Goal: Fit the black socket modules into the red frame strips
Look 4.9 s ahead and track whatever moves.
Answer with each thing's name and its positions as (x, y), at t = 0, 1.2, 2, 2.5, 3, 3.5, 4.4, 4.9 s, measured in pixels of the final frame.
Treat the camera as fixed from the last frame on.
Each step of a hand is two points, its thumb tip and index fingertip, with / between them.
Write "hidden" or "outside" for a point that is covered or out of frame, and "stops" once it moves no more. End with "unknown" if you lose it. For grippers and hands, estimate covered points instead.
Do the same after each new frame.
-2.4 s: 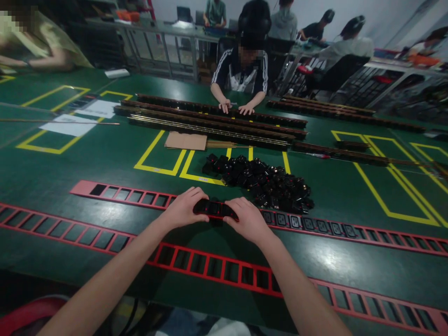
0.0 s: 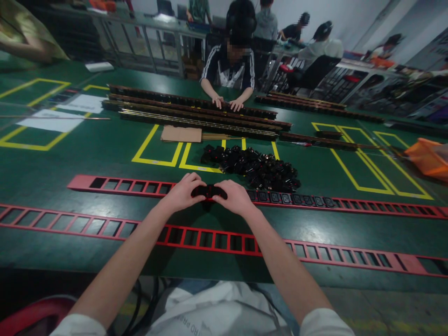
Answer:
black socket module: hidden hidden hidden (223, 166) (225, 171) (203, 186) stops
left hand: (205, 196)/(207, 187) (205, 197)/(206, 188) (204, 197)/(208, 187) (194, 201)/(201, 184) (204, 199)/(205, 188) (205, 193)/(207, 181) (201, 195)/(205, 184) (200, 196)/(207, 185)
right hand: (213, 197)/(214, 187) (212, 197)/(212, 188) (214, 193)/(214, 184) (224, 172)/(220, 159) (221, 174)/(223, 167) (210, 193)/(209, 190) (208, 195)/(204, 193) (208, 195)/(206, 192)

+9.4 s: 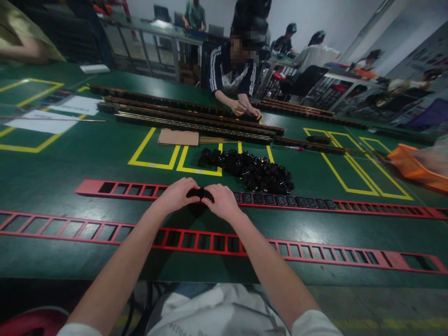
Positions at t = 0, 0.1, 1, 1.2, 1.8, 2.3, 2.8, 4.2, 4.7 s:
red frame strip, partly filled: (258, 199) (258, 199) (273, 198) (277, 200) stops
black socket module: (200, 193) (200, 193) (219, 193) (221, 195) (221, 195) hidden hidden hidden hidden
black socket module: hidden hidden hidden (241, 181) (241, 180) (205, 192) stops
right hand: (203, 199)/(203, 190) (203, 199)/(203, 189) (218, 197)/(220, 188) (234, 182)/(234, 176) (237, 180)/(237, 175) (210, 194)/(209, 189) (207, 196)/(210, 192) (208, 197)/(209, 192) (209, 199)/(211, 195)

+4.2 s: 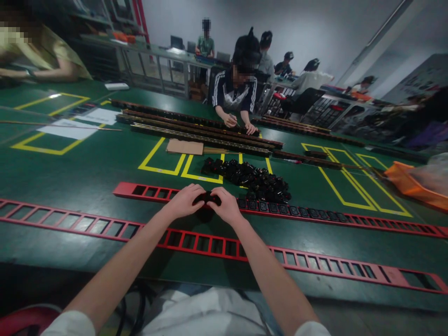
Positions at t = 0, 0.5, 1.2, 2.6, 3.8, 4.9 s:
black socket module: hidden hidden hidden hidden (203, 174) (199, 191)
left hand: (203, 201)/(206, 197) (205, 202)/(206, 197) (201, 203)/(205, 197) (204, 202)/(207, 196) (204, 179)/(205, 173) (192, 196)/(194, 191)

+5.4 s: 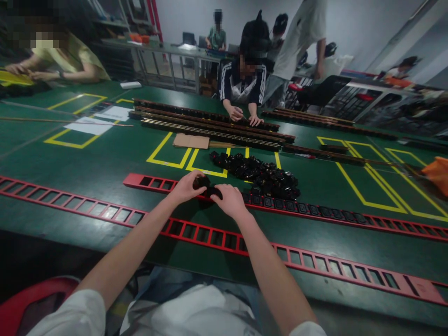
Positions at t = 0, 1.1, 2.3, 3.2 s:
left hand: (203, 188)/(203, 179) (201, 188)/(204, 176) (199, 195)/(205, 188) (199, 195)/(207, 188)

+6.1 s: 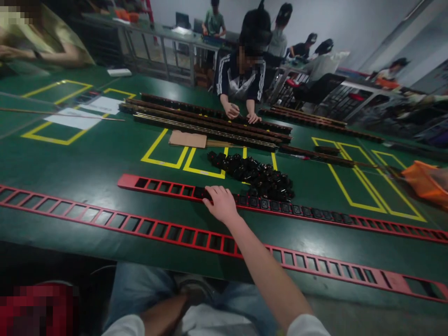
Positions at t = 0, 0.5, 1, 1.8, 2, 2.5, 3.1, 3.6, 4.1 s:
black socket module: hidden hidden hidden hidden hidden hidden (212, 158) (199, 163) (187, 187)

